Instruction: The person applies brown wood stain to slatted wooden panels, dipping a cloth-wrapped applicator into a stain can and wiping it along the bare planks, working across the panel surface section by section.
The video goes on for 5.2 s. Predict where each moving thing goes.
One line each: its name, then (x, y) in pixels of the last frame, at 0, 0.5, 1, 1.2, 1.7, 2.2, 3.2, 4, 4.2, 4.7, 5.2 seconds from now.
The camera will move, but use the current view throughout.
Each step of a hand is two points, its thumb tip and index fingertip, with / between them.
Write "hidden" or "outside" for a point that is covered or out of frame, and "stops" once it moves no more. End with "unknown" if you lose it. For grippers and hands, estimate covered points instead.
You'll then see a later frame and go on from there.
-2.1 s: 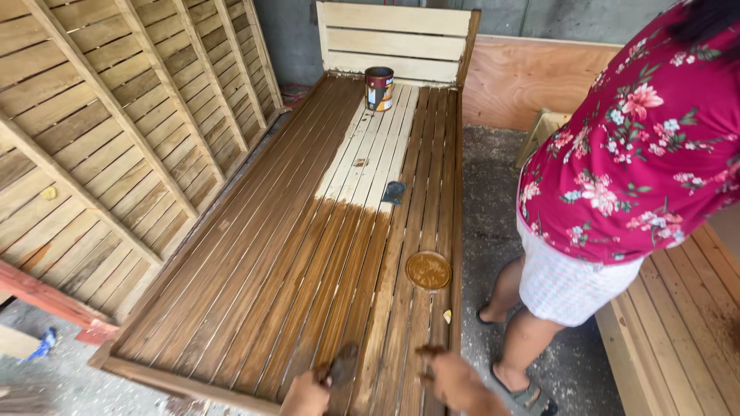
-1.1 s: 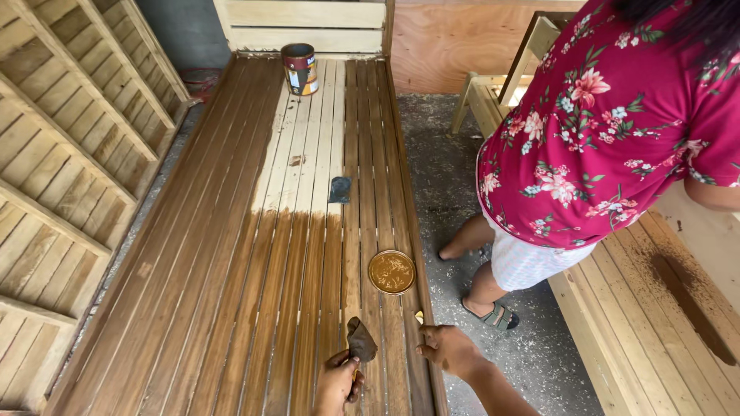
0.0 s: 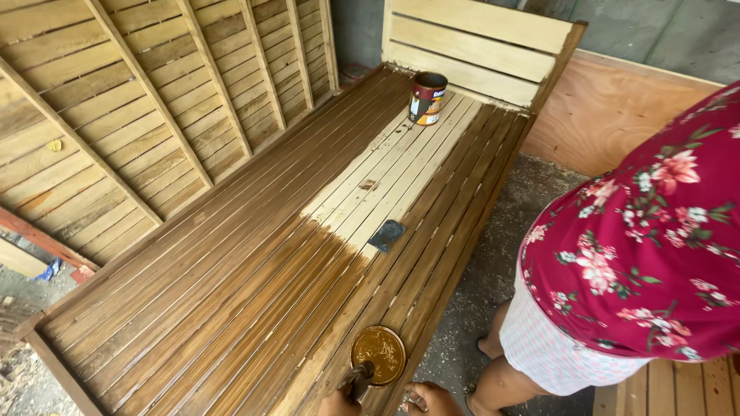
cloth-wrapped stain brush: (358, 378) (376, 360) (350, 305) (344, 293) (341, 265) (317, 241) (267, 242) (297, 197) (300, 196) (283, 209) (289, 217)
round stain can lid: (378, 355) (380, 349) (357, 296) (350, 282) (351, 254) (346, 229) stops
left hand: (358, 386)/(355, 373) (371, 352)/(368, 340) (354, 318)/(350, 308) (346, 301)/(343, 299) (341, 273)/(338, 269) (315, 249)/(310, 247) (263, 252)/(257, 245) (292, 205)/(289, 202) (293, 206)/(292, 203) (278, 218)/(273, 213) (287, 226)/(282, 222)
right hand: (395, 400)/(398, 377) (405, 349)/(407, 337) (395, 275)/(398, 260) (393, 273)/(398, 258) (390, 241)/(393, 228) (403, 212)/(405, 201) (340, 199)/(339, 188) (355, 179)/(352, 171) (356, 179)/(353, 173) (343, 180)/(340, 173) (347, 176)/(341, 171)

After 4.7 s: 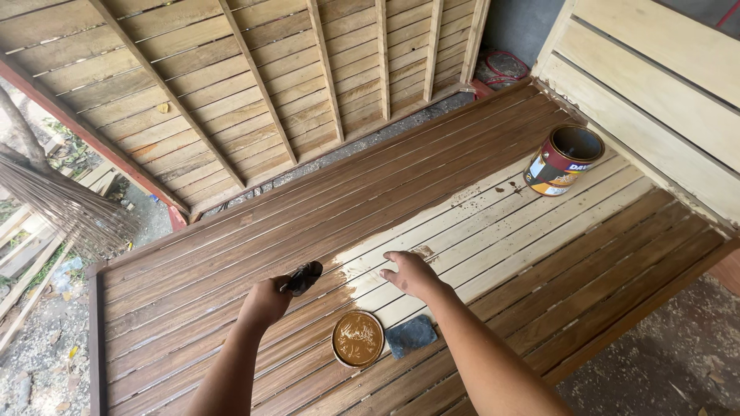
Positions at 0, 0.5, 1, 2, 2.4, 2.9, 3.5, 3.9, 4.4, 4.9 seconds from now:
cloth-wrapped stain brush: (302, 280) (309, 285) (298, 288) (360, 329) (333, 361) (402, 321) (519, 183) (563, 163) (553, 160) (543, 157)
round stain can lid: (357, 339) (357, 339) (357, 339) (357, 339) (345, 346) (390, 309) (487, 253) stops
flat blue-grey scraper: (410, 336) (410, 336) (410, 336) (410, 336) (410, 336) (448, 327) (438, 308) stops
left hand: (288, 293)/(291, 278) (300, 300)/(300, 288) (286, 303)/(287, 292) (359, 349)/(356, 342) (342, 374)/(337, 372) (421, 333)/(409, 328) (521, 203)/(513, 195) (552, 165)/(551, 166) (543, 170)/(539, 174) (527, 161)/(530, 170)
right hand: (381, 273)/(387, 255) (392, 265)/(394, 248) (371, 267)/(374, 246) (424, 279)/(418, 263) (432, 319)/(426, 305) (460, 294)/(457, 281) (544, 246)/(545, 238) (557, 235)/(554, 230) (566, 254)/(562, 250) (550, 249)/(546, 245)

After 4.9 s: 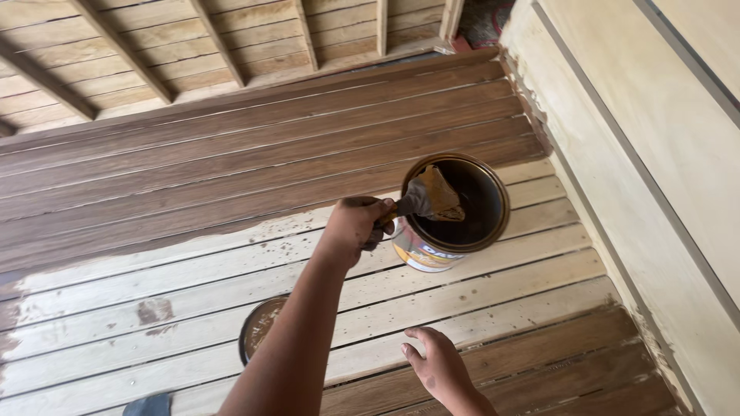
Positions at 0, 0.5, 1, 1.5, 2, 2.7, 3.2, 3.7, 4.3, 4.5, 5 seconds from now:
cloth-wrapped stain brush: (423, 200) (429, 207) (423, 205) (440, 209) (439, 206) (431, 202) (424, 198) (427, 202) (438, 198) (433, 196) (436, 202)
left hand: (390, 200)/(394, 217) (406, 215)/(405, 227) (403, 226)/(396, 243) (412, 233)/(404, 222) (407, 237)/(404, 224) (412, 227)/(402, 217) (406, 217)/(394, 220) (407, 215)/(400, 200) (419, 217)/(418, 232) (412, 211)/(412, 234) (421, 214)/(415, 235)
right hand: (403, 347)/(409, 332) (391, 350)/(398, 336) (422, 316)/(428, 304) (427, 330)/(432, 318) (427, 336)/(432, 323) (427, 337)/(433, 324) (435, 342)/(441, 331) (435, 334)/(441, 322) (414, 325)/(420, 311) stops

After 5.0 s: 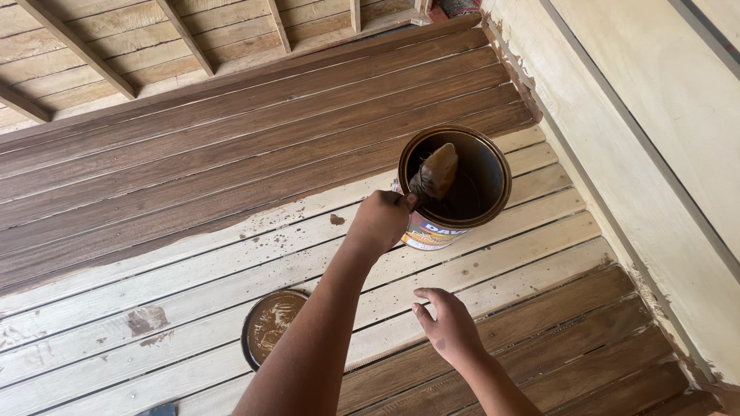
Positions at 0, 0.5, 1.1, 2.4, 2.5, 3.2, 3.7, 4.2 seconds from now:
cloth-wrapped stain brush: (429, 178) (294, 221) (102, 289) (166, 274) (100, 293) (138, 273) (15, 323) (258, 235)
left hand: (415, 192)/(410, 214) (275, 253)/(283, 265) (108, 317)/(102, 300) (154, 328)/(145, 291) (97, 340)/(86, 303) (111, 296)/(118, 285) outside (234, 254)/(240, 252)
right hand: (414, 306)/(418, 293) (348, 319)/(352, 305) (205, 348)/(230, 278) (233, 370)/(265, 284) (232, 372)/(266, 285) (235, 373)/(269, 285) (230, 377)/(266, 289) (219, 383)/(251, 294)

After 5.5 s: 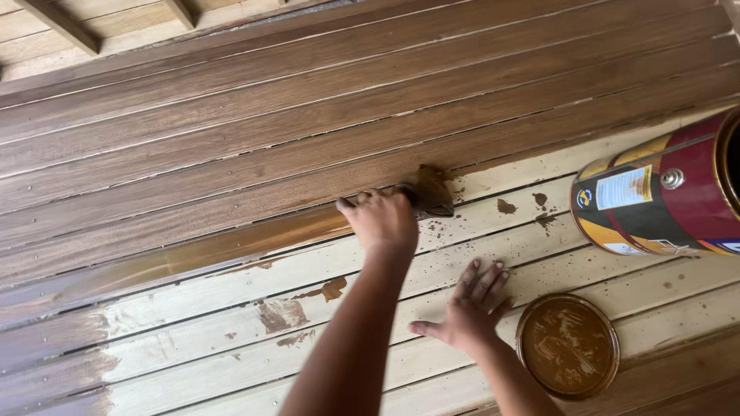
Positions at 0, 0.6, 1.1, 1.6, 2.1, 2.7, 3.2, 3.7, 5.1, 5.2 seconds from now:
cloth-wrapped stain brush: (424, 194) (362, 217) (361, 218) (473, 183) (273, 234) outside (155, 272) outside (134, 275) (178, 269)
left hand: (396, 210)/(389, 208) (321, 244)/(339, 221) (331, 239)/(344, 226) (464, 218)/(456, 216) (256, 259)/(255, 255) outside (147, 317)/(145, 319) outside (132, 329)/(127, 325) (168, 322)/(162, 311)
right hand: (417, 327)/(483, 260) (406, 338)/(483, 266) (400, 343)/(478, 269) (411, 324)/(475, 260) (421, 318)/(472, 261) (211, 375)/(289, 319) (224, 379)/(302, 311) (228, 379)/(306, 310) (238, 376)/(315, 307) (236, 374)/(313, 306)

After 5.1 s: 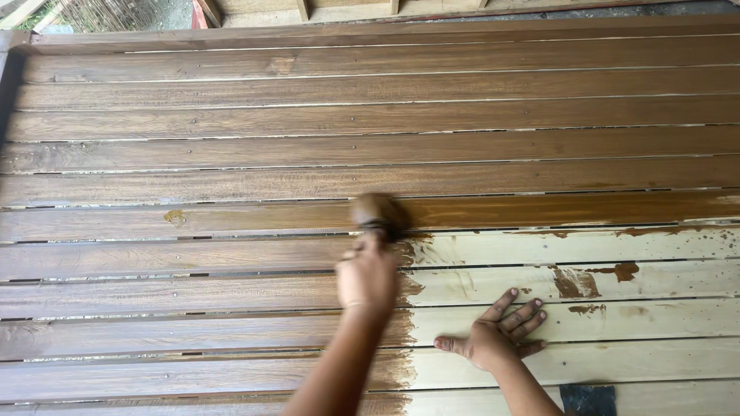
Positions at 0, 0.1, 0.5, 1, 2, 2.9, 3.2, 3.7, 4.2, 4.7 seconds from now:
cloth-wrapped stain brush: (378, 221) (421, 224) (264, 226) (511, 221) outside (506, 227) (588, 246) (704, 241) (565, 245) (694, 239)
left hand: (372, 269)/(360, 265) (406, 271)/(394, 259) (255, 252)/(260, 244) (497, 257)/(494, 241) outside (495, 256)/(496, 245) (567, 272)/(577, 253) (685, 271)/(670, 274) (540, 266)/(562, 249) (678, 266)/(666, 262)
right hand: (434, 339)/(520, 291) (433, 337)/(519, 290) (417, 338)/(502, 291) (501, 344)/(508, 291) (636, 345)/(727, 302) (661, 351)/(716, 281) (650, 347)/(702, 287) (641, 347)/(698, 296) (646, 345)/(701, 293) (647, 343)/(698, 296)

